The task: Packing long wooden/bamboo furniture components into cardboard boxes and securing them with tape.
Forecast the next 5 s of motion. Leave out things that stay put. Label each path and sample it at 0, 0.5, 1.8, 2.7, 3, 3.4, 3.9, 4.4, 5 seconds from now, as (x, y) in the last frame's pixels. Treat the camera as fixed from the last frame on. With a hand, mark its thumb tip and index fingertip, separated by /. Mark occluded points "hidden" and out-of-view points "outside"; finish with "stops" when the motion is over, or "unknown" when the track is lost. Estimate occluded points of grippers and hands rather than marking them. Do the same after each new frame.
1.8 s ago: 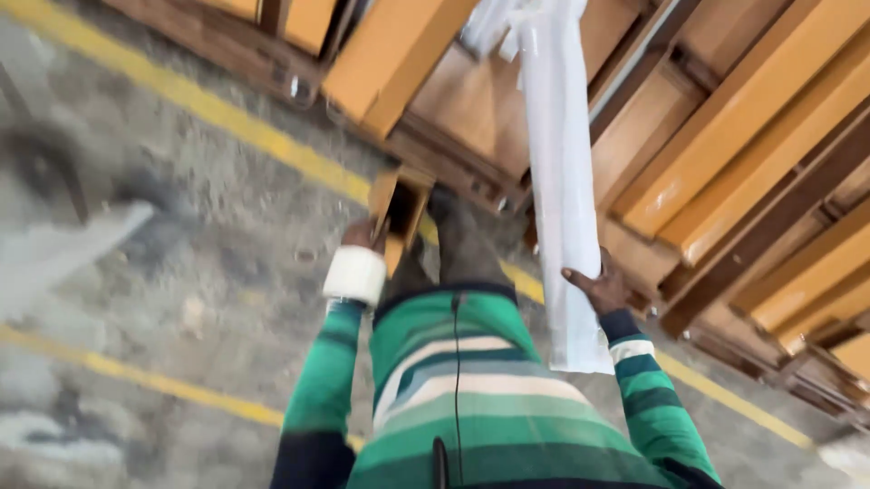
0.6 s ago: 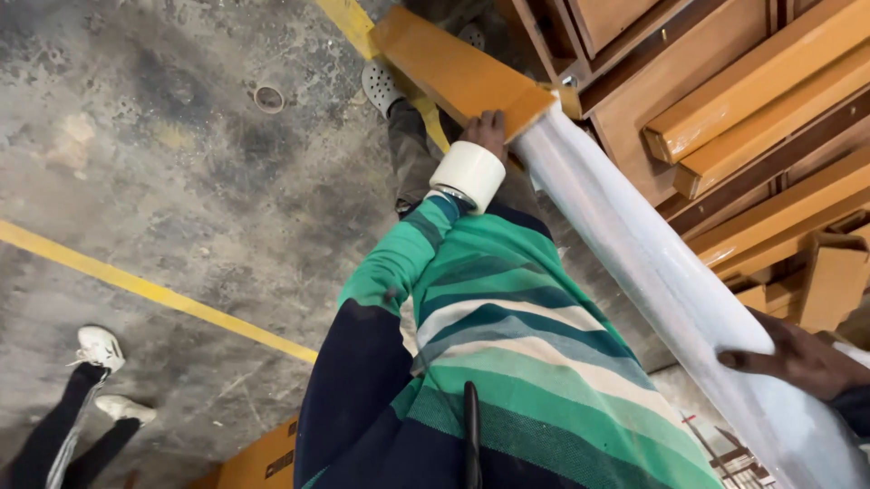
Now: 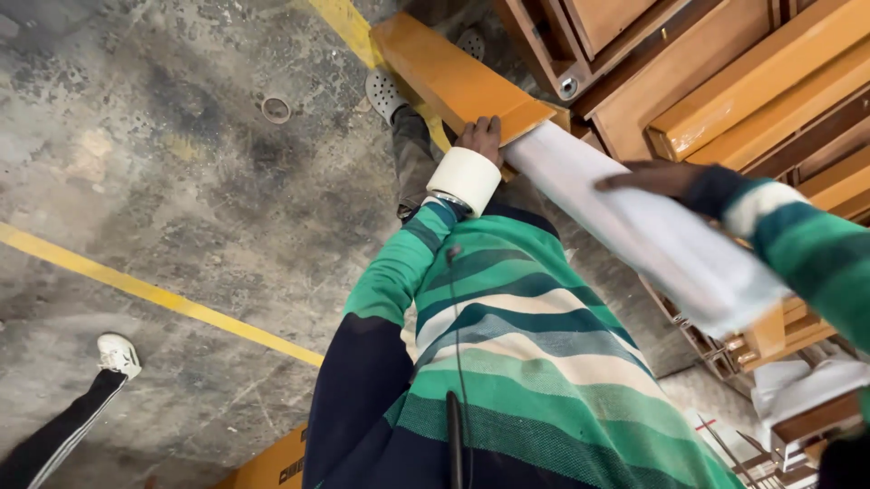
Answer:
long narrow cardboard box: (455, 82) (460, 70) (472, 59) (473, 37) (478, 26) (472, 24) (457, 4) outside outside
long part wrapped in white foam: (639, 224) (519, 97) (489, 116) (475, 78) (484, 65) hidden hidden hidden hidden
roll of clear packing tape: (464, 181) (440, 153) (443, 226) (469, 175) (461, 158) (446, 129) (435, 130) (438, 107) (416, 97)
left hand: (496, 147)/(494, 116) (478, 109)/(477, 78) (436, 141)/(434, 145) (484, 105)/(437, 91) (478, 83)/(456, 68) (477, 63)/(447, 45) (476, 75)/(449, 38) (448, 30)/outside (441, 29)/outside
right hand: (602, 183)/(603, 181) (579, 166)/(571, 127) (535, 92)/(531, 49) (502, 93)/(505, 28) (518, 54)/(511, 28) (515, 83)/(495, 25) (476, 37)/outside outside (466, 2)/outside

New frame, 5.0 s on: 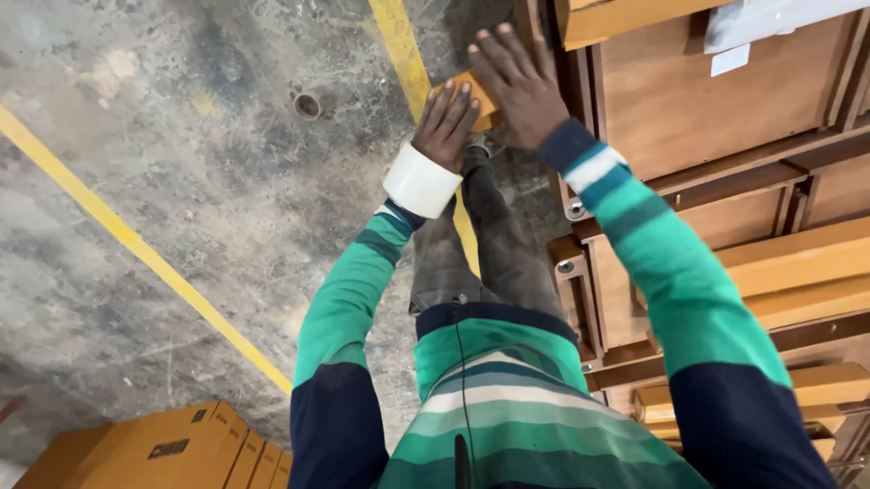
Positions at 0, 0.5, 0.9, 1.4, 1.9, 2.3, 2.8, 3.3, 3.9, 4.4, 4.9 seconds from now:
long narrow cardboard box: (472, 101) (456, 97) (448, 87) (453, 65) (473, 93) (490, 90) stops
roll of clear packing tape: (421, 181) (416, 150) (393, 137) (395, 123) (430, 192) (411, 184) (447, 120) (467, 167) (476, 179) (477, 177) (484, 215)
left hand: (468, 132)/(476, 96) (446, 92)/(435, 50) (470, 120)/(442, 47) (471, 94)/(450, 39) (484, 161)/(477, 126) (455, 117)/(449, 102) (467, 137)/(479, 109) (463, 163)/(456, 145) (458, 157)/(456, 158) (474, 162)/(471, 157) (482, 165)/(472, 173)
right hand: (500, 119)/(474, 49) (481, 104)/(455, 47) (464, 113)/(451, 46) (457, 90)/(455, 29) (516, 116)/(525, 81) (485, 114)/(488, 77) (435, 172)/(479, 111) (440, 206)/(487, 170) (451, 206)/(497, 168) (450, 208)/(496, 168) (475, 221)/(487, 206)

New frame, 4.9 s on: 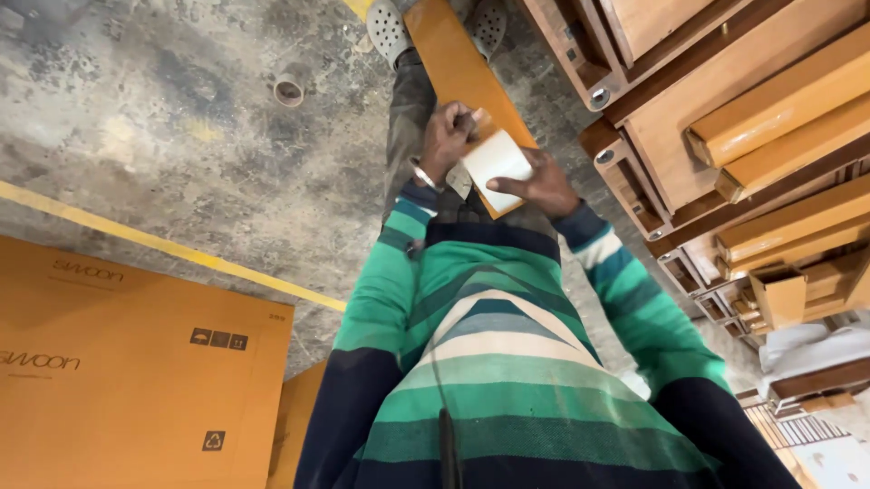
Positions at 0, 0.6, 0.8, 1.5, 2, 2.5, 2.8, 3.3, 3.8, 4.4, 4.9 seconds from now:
long narrow cardboard box: (466, 87) (482, 94) (483, 88) (480, 91) (504, 59) (498, 70) (484, 52) (482, 52) (492, 89) (492, 89) (485, 75)
roll of clear packing tape: (498, 170) (531, 215) (533, 215) (519, 200) (510, 128) (514, 128) (507, 112) (516, 139) (502, 134) (528, 99) (553, 148)
left hand: (478, 112)/(471, 124) (485, 107)/(482, 117) (494, 105)/(485, 116) (488, 90)/(484, 66) (491, 147)/(470, 74) (472, 102)/(452, 40) (439, 80)/(440, 26) (480, 77)/(444, 33) (521, 147)/(527, 113) (492, 95)/(488, 80) (498, 95)/(489, 94)
right hand: (489, 188)/(497, 163) (524, 210)/(541, 218) (526, 207)/(543, 211) (518, 212)/(534, 204) (514, 134)/(528, 115) (517, 121)/(512, 106) (501, 116)/(522, 85) (520, 140)/(513, 140) (500, 125)/(490, 121) (506, 114)/(515, 87) (536, 152)/(536, 146)

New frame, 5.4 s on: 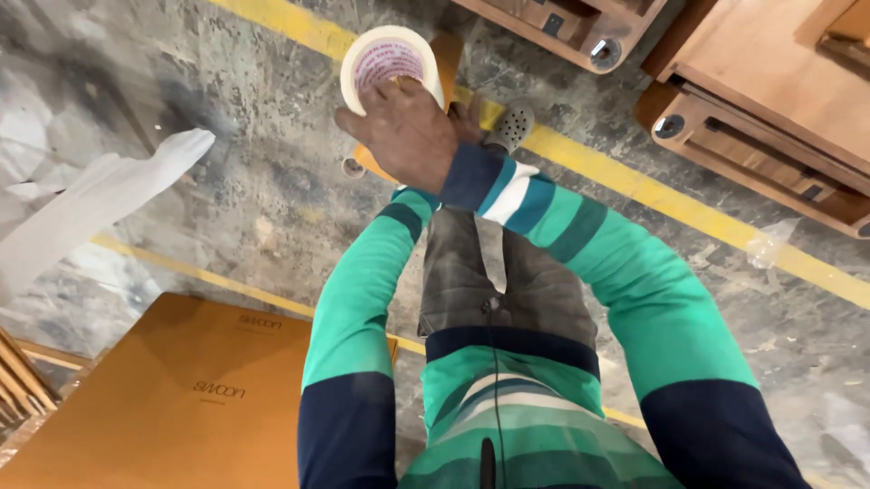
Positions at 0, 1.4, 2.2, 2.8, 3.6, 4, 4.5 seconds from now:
long narrow cardboard box: (428, 88) (445, 125) (457, 126) (349, 328) hidden hidden outside
roll of clear packing tape: (390, 73) (441, 179) (457, 180) (560, 270) (656, 212) (671, 214) (691, 238)
left hand: (463, 174)/(448, 158) (393, 95)/(424, 98) (442, 195)/(393, 130) (346, 284)/(324, 162) unknown
right hand: (362, 142)/(343, 118) (450, 177)/(456, 174) (465, 168)/(469, 165) (574, 249)/(585, 252) (679, 191)/(679, 187) (699, 189)/(701, 186) (711, 212)/(710, 209)

